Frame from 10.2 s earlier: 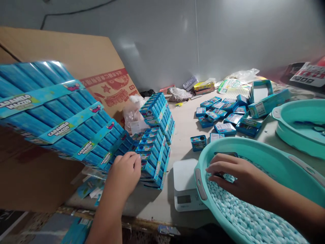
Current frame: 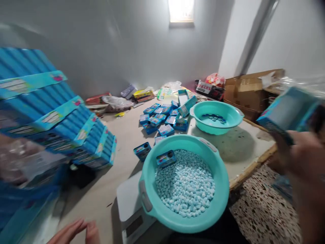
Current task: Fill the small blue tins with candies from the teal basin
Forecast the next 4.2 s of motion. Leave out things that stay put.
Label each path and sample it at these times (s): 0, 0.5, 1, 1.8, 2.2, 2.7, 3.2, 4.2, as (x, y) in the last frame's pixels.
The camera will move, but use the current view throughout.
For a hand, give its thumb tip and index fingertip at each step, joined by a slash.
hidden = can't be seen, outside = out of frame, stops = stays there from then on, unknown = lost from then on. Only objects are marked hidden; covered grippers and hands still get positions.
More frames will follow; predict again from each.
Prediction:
small blue candy tin: (166, 159) (166, 159) (166, 159) (165, 160) (114, 191) (130, 187) stops
teal cardboard display tray: hidden (101, 182) (96, 216) (105, 210) (103, 211) (100, 214) stops
teal cardboard display tray: hidden (138, 173) (235, 154) hidden hidden hidden (225, 150) (225, 150)

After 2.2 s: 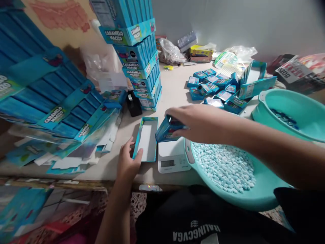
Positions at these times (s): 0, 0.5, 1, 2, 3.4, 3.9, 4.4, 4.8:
small blue candy tin: (170, 129) (171, 135) (171, 135) (171, 135) (184, 132) (163, 137) stops
left hand: (140, 149)/(133, 138) (133, 151)/(131, 140) (132, 149)/(130, 142) (133, 148)/(132, 144) (187, 136)/(196, 126) (170, 144)/(160, 125) (128, 140)/(123, 136) (139, 142)/(136, 140)
right hand: (176, 132)/(173, 121) (185, 124)/(185, 119) (215, 172)/(205, 157) unknown

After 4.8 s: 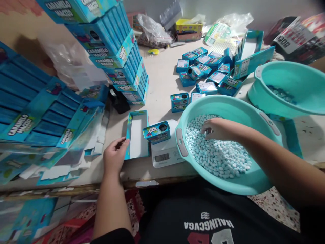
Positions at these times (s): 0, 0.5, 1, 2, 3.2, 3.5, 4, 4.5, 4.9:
small blue candy tin: (157, 132) (157, 131) (131, 114) (134, 108) (136, 110) (137, 110) (138, 114) stops
small blue candy tin: (179, 102) (179, 102) (179, 102) (179, 102) (179, 102) (179, 102) (179, 102) (180, 100) (163, 109)
left hand: (129, 139)/(127, 138) (154, 140)/(150, 120) (133, 118)/(129, 107) (137, 109)/(129, 101) (140, 114)/(135, 108) (142, 114)/(139, 109) (136, 116)/(118, 99) (180, 107)/(177, 90) (162, 114)/(157, 100)
right hand: (206, 138)/(202, 134) (206, 137)/(201, 135) (206, 138)/(201, 135) (207, 139)/(200, 138) (205, 140)/(200, 136) (205, 139)/(200, 135) (207, 139)/(201, 135) (207, 157)/(192, 135) (215, 163)/(198, 144)

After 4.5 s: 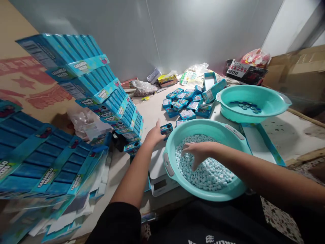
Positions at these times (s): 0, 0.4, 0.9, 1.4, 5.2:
small blue candy tin: (166, 130) (150, 141) (154, 155) stops
left hand: (167, 136)/(163, 123) (149, 145)/(146, 135) (151, 150)/(138, 133) (119, 179)/(91, 180) (101, 212)/(85, 216)
right hand: (196, 174)/(182, 157) (203, 178)/(188, 164) (198, 175)/(191, 170) (196, 164)/(193, 168) (172, 145)/(168, 143)

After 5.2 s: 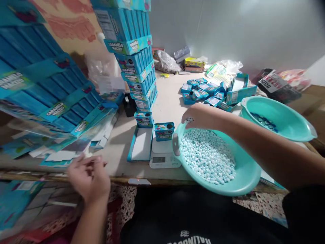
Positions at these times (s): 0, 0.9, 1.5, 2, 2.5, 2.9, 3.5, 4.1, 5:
small blue candy tin: (164, 131) (164, 131) (164, 131) (164, 131) (164, 131) (164, 131) (164, 131) (165, 129) (153, 122)
left hand: (99, 161)/(84, 159) (109, 157)/(100, 156) (108, 157)/(99, 156) (108, 158)/(99, 156) (110, 157)/(101, 155) (110, 156)/(101, 156) (110, 157)/(103, 157) (166, 135)/(169, 122) (165, 108)/(165, 98)
right hand: (187, 127)/(182, 125) (172, 123)/(170, 125) (171, 127)/(164, 128) (167, 128)/(163, 129) (171, 126)/(167, 128) (206, 141)/(200, 133) (206, 161)/(204, 158) (209, 158)/(206, 154) (209, 156)/(206, 152)

